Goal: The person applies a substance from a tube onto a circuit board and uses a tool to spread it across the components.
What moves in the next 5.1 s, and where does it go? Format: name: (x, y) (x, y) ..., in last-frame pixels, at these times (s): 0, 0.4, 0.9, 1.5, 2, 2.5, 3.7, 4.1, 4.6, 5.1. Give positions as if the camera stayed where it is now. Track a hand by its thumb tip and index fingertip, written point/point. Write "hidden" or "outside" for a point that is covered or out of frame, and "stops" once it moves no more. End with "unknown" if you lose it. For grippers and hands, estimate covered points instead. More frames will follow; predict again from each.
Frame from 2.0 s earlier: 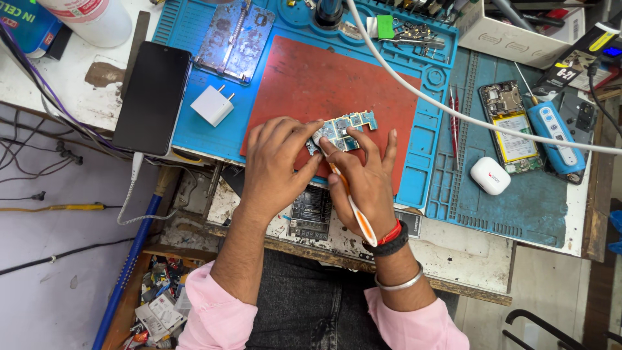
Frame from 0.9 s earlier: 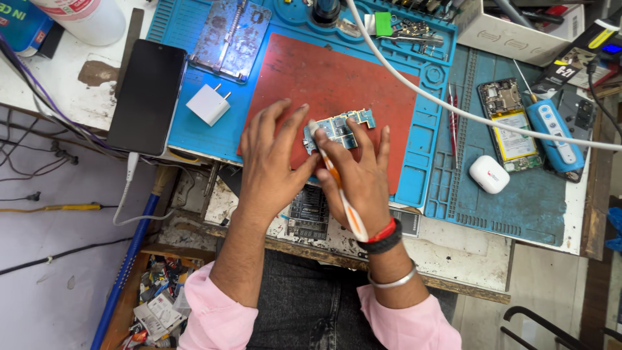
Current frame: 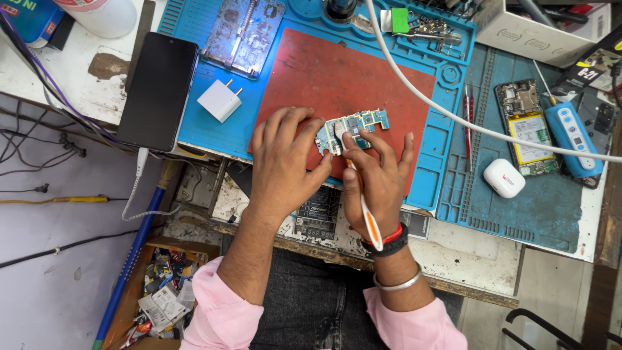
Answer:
white and orange toothbrush: (361, 190) (373, 200) (388, 201) (389, 197) (366, 195) (371, 198) (366, 203) (358, 195) stops
right hand: (349, 165)/(346, 155) (357, 171)/(348, 164) (368, 168)/(358, 167) (370, 165)/(359, 170) (352, 171)/(339, 167) (359, 173)/(346, 159) (355, 176)/(339, 158) (330, 177)/(336, 156) (332, 177)/(339, 159) (329, 178)/(335, 164)

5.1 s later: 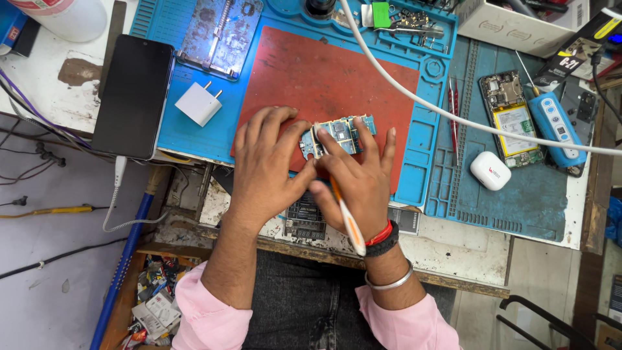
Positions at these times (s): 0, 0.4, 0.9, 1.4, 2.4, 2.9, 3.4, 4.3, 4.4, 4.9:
white and orange toothbrush: (339, 197) (346, 199) (351, 207) (342, 199) (344, 199) (347, 192) (344, 192) (344, 195) (350, 199) (345, 197)
right hand: (313, 179)/(319, 164) (318, 175)/(319, 165) (325, 170)/(321, 168) (319, 166)/(320, 164) (325, 159)/(327, 158) (325, 160)/(330, 134) (314, 175)/(325, 137) (318, 176)/(318, 145) (321, 179)/(319, 152) (315, 173)/(314, 145)

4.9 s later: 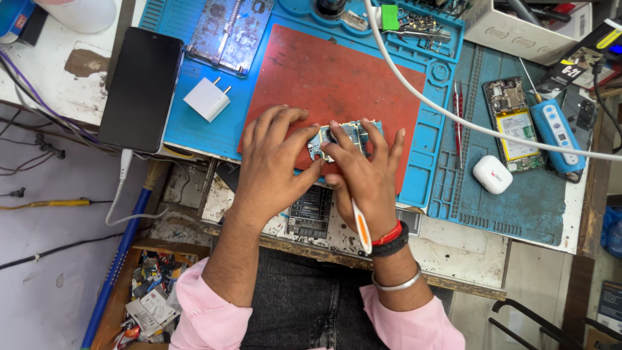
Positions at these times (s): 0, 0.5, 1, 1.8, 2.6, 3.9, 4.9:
white and orange toothbrush: (353, 198) (365, 198) (357, 216) (350, 211) (359, 217) (358, 209) (348, 211)
right hand: (324, 173)/(323, 146) (346, 185)/(329, 159) (327, 193)/(331, 152) (315, 189)/(310, 158) (331, 177)/(315, 151) (325, 180)/(317, 154) (328, 176)/(320, 154)

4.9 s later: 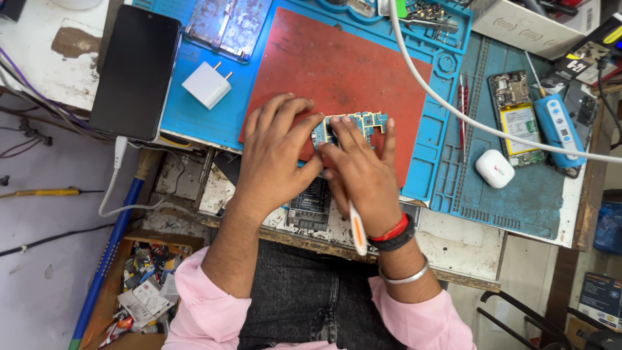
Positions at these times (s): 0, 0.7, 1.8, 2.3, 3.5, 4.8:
white and orange toothbrush: (351, 204) (349, 202) (353, 196) (360, 200) (364, 199) (365, 196)
right hand: (331, 168)/(323, 145) (331, 166)/(319, 143) (339, 161)/(323, 141) (342, 159)/(324, 143) (341, 164)/(318, 146) (350, 161)/(329, 143)

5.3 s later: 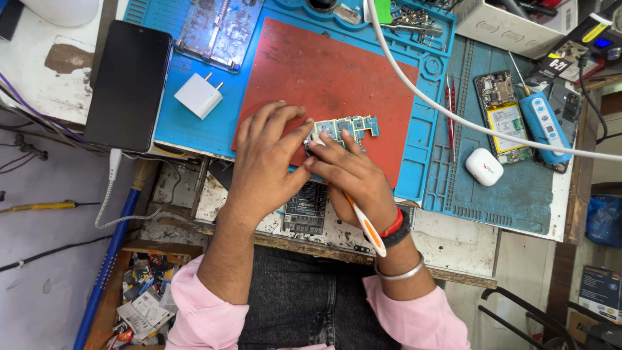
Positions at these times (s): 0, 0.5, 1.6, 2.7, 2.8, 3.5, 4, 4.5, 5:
white and orange toothbrush: (351, 200) (349, 193) (360, 199) (367, 185) (363, 190) (344, 225) (346, 223) (346, 225) (351, 232)
right hand: (334, 171)/(310, 157) (335, 164)/(315, 146) (341, 167)/(315, 154) (347, 160)/(346, 147) (344, 165)/(339, 152) (325, 185)/(318, 151) (330, 186)/(317, 148) (330, 185)/(322, 146) (332, 191)/(326, 152)

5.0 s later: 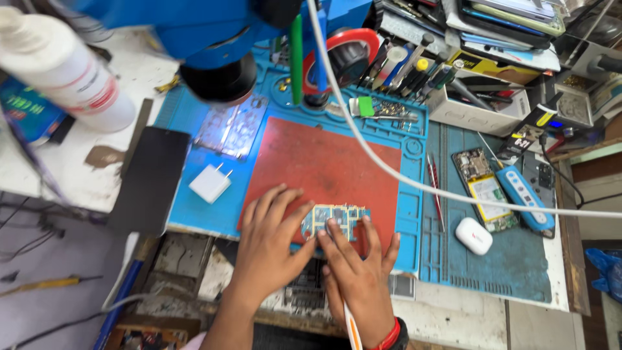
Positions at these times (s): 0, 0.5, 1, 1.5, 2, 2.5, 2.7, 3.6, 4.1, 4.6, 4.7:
white and orange toothbrush: (347, 311) (336, 253) (337, 244) (340, 233) (334, 216) (335, 214) (334, 216) (332, 228) stops
blue-green phone circuit board: (335, 222) (343, 233) (344, 218) (342, 218) (338, 213) stops
left hand: (313, 239)/(310, 202) (307, 234)/(311, 214) (306, 218)/(309, 203) (308, 221)/(305, 206) (319, 227)/(306, 199) stops
right hand: (328, 265)/(321, 229) (332, 262)/(343, 243) (337, 251)/(349, 231) (330, 236)/(334, 215) (326, 237)/(330, 223) (322, 237)/(330, 219) stops

